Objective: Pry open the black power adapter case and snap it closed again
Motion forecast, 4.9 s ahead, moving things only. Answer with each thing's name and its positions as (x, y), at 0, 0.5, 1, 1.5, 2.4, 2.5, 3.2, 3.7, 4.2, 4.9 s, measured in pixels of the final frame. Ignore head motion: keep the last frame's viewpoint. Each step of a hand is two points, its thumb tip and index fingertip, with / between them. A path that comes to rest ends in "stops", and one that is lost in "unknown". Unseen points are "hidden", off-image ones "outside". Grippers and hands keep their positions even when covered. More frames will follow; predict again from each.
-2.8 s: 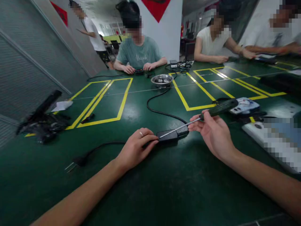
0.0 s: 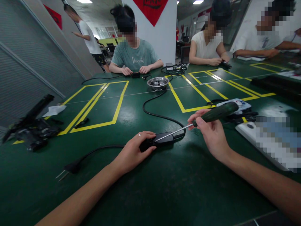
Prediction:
green-handled screwdriver: (195, 124) (195, 122) (194, 121) (200, 117) (202, 136) (202, 136) (210, 136) stops
black adapter top cover: (162, 138) (163, 138) (162, 138) (163, 138) (124, 124) (113, 123) (119, 126) (169, 136) (191, 118) (182, 118)
black adapter bottom shell: (163, 143) (163, 143) (163, 143) (163, 143) (126, 128) (114, 126) (120, 130) (107, 130) stops
adapter circuit board with power cord: (162, 141) (163, 141) (162, 141) (163, 140) (124, 126) (113, 124) (119, 128) (106, 127) (104, 127) (90, 121)
left hand: (154, 148)/(156, 136) (154, 148)/(156, 137) (154, 148)/(156, 136) (154, 148)/(156, 137) (128, 131)/(127, 120) (117, 129)/(115, 120) (121, 133)/(121, 120) (147, 153)/(148, 133) (103, 131)/(102, 128) (93, 125)/(85, 120)
right hand: (197, 120)/(195, 115) (198, 122)/(197, 111) (199, 119)/(197, 113) (203, 109)/(201, 117) (190, 124)/(190, 119) (191, 124)/(191, 120) (186, 124)/(188, 114) (178, 140)/(173, 130) (197, 110)/(187, 112) (181, 122)/(177, 115)

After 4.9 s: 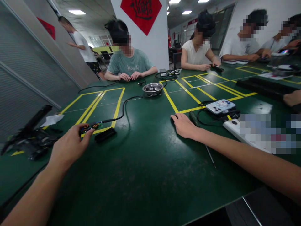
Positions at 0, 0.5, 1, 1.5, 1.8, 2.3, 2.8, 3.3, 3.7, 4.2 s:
black adapter bottom shell: (105, 135) (102, 137) (133, 128) (157, 145) (156, 151) stops
adapter circuit board with power cord: (91, 127) (90, 127) (96, 128) (128, 137) (128, 138) (130, 138) (132, 139) (148, 146) (156, 147) (156, 149)
left hand: (94, 131)/(86, 127) (94, 131)/(86, 126) (98, 132)/(92, 127) (126, 141)/(125, 133) (128, 143)/(127, 135) (129, 144)/(128, 136) (130, 144)/(129, 136) (146, 157)/(147, 143) (151, 159)/(153, 145) (149, 159)/(153, 148)
right hand: (175, 123)/(171, 117) (108, 138)/(107, 135) (137, 132)/(135, 130) (161, 151)/(157, 146) (161, 157)/(158, 152) (166, 198)/(152, 193) unknown

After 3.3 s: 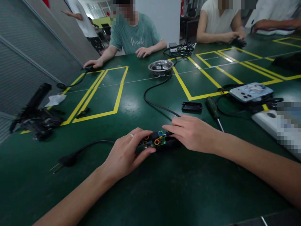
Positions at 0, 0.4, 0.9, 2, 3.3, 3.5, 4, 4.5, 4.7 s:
black adapter top cover: (192, 107) (192, 107) (192, 107) (192, 107) (189, 113) (180, 126) (164, 137) stops
adapter circuit board with power cord: (155, 139) (165, 141) stops
left hand: (153, 149)/(153, 133) (158, 151)/(160, 136) (156, 151)/(161, 139) (147, 146)/(149, 144) (148, 146)/(152, 141) (148, 146)/(153, 141) (148, 146)/(153, 142) (145, 143)/(149, 131) (154, 146)/(160, 127)
right hand: (173, 135)/(164, 129) (179, 137)/(172, 132) (180, 140)/(177, 138) (194, 114)/(189, 106) (196, 106)/(188, 105) (184, 127)/(178, 119) (168, 146)/(165, 130) (184, 122)/(183, 112) (203, 103)/(210, 101)

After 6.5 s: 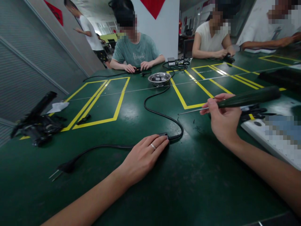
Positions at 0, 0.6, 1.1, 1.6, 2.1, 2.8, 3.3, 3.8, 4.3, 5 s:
green-handled screwdriver: (220, 105) (212, 110) (210, 112) (211, 112) (212, 112) (213, 111) (211, 112) (207, 108) (206, 108) (238, 98)
left hand: (158, 151)/(169, 141) (160, 149)/(167, 139) (160, 148)/(167, 137) (160, 148)/(167, 135) (160, 148)/(167, 133) (160, 148)/(167, 134) (161, 149)/(165, 137) stops
right hand: (209, 100)/(215, 98) (209, 102)/(209, 105) (205, 104)/(206, 107) (206, 104)/(206, 108) (205, 104)/(206, 107) (208, 103)/(208, 106) (205, 105)/(205, 107) (211, 104)/(204, 102) (209, 104)/(205, 102) (240, 84)/(232, 93)

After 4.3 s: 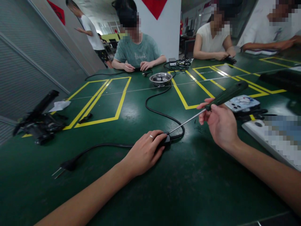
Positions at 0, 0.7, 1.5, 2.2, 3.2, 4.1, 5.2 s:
green-handled screwdriver: (209, 107) (239, 99) (239, 97) (197, 116) (197, 116) (199, 114) (200, 119)
left hand: (163, 148)/(168, 136) (162, 149)/(167, 135) (155, 149)/(157, 136) (151, 144)/(160, 139) (151, 144)/(157, 142) (156, 141)/(156, 141) (158, 148)/(159, 137)
right hand: (211, 105)/(208, 102) (242, 85)/(234, 93) (240, 87)/(232, 91) (203, 108)/(197, 111) (203, 108)/(195, 111) (205, 106)/(198, 110) (203, 116)/(198, 110)

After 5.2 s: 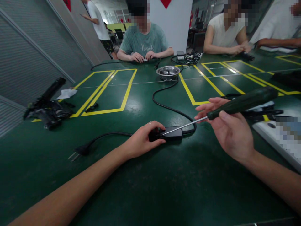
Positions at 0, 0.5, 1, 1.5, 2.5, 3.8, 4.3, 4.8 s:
green-handled screwdriver: (214, 114) (213, 116) (212, 114) (214, 114) (208, 115) (214, 133) (214, 132) (218, 132)
black adapter top cover: (171, 132) (171, 132) (171, 132) (171, 132) (170, 131) (170, 132) (108, 116) (106, 116)
black adapter bottom shell: (171, 137) (171, 138) (170, 138) (171, 137) (171, 138) (171, 138) (109, 120) (107, 120)
adapter circuit board with power cord: (171, 134) (171, 135) (171, 135) (171, 134) (170, 135) (170, 135) (108, 118) (106, 118)
left hand: (164, 142)/(165, 131) (164, 141)/(165, 130) (164, 141)/(165, 130) (164, 142)/(165, 130) (164, 141)/(165, 131) (168, 143)/(171, 125) (112, 120)/(112, 112) (110, 121)/(108, 115)
right hand: (219, 110)/(213, 104) (215, 109)/(211, 111) (210, 109)/(205, 113) (211, 111)/(207, 112) (215, 105)/(208, 112) (201, 116)/(207, 116) (203, 115)/(207, 115) (209, 113)/(212, 118)

